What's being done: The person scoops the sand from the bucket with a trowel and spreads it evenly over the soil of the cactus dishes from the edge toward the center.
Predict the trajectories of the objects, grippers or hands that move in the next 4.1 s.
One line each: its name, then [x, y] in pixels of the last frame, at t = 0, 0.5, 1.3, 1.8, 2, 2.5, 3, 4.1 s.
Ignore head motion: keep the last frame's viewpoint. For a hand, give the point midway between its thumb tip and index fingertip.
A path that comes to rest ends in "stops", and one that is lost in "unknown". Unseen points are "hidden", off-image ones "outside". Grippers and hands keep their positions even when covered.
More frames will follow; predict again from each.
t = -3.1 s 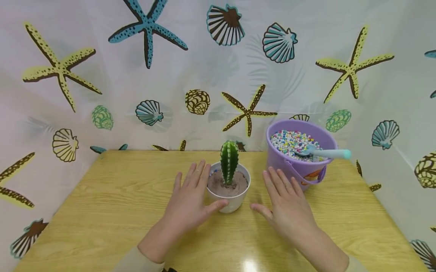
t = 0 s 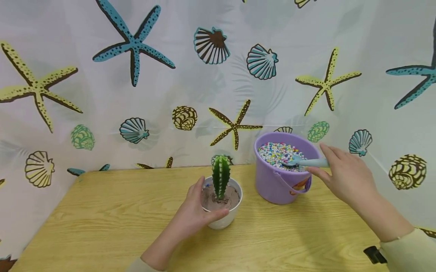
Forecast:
light blue plastic trowel: [305, 162] [305, 162] [303, 160] [310, 157] [312, 154] [317, 153] [312, 158] [298, 159]
right hand: [293, 154] [293, 157] [291, 160] [297, 155] [300, 151] [305, 151] [298, 153] [284, 156]

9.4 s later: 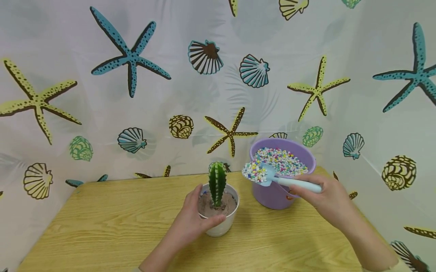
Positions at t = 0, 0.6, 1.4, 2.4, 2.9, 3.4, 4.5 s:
light blue plastic trowel: [278, 180] [271, 188] [262, 194] [256, 198] [256, 197] [257, 196] [256, 193]
right hand: [272, 179] [265, 187] [256, 192] [251, 196] [249, 195] stops

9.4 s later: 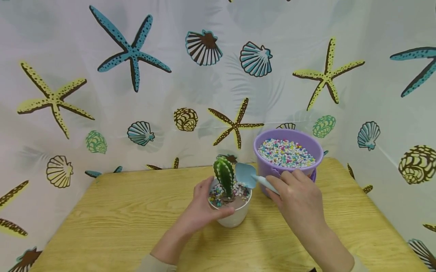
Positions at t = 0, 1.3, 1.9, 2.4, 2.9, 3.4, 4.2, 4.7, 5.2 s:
light blue plastic trowel: [258, 179] [260, 175] [264, 169] [288, 154] [308, 146] [316, 147] [319, 151] [318, 156] [311, 158]
right hand: [251, 181] [253, 175] [259, 171] [281, 158] [297, 151] [302, 148] [305, 149] [303, 153] [297, 156]

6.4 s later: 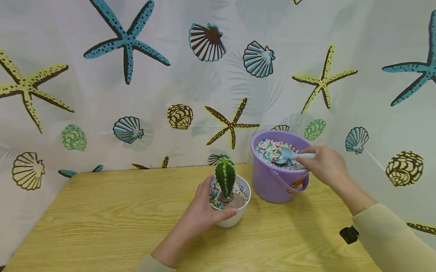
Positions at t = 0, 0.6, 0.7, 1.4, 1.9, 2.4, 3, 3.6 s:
right hand: [278, 155] [279, 156] [279, 156] [280, 156] [283, 157] [285, 158] stops

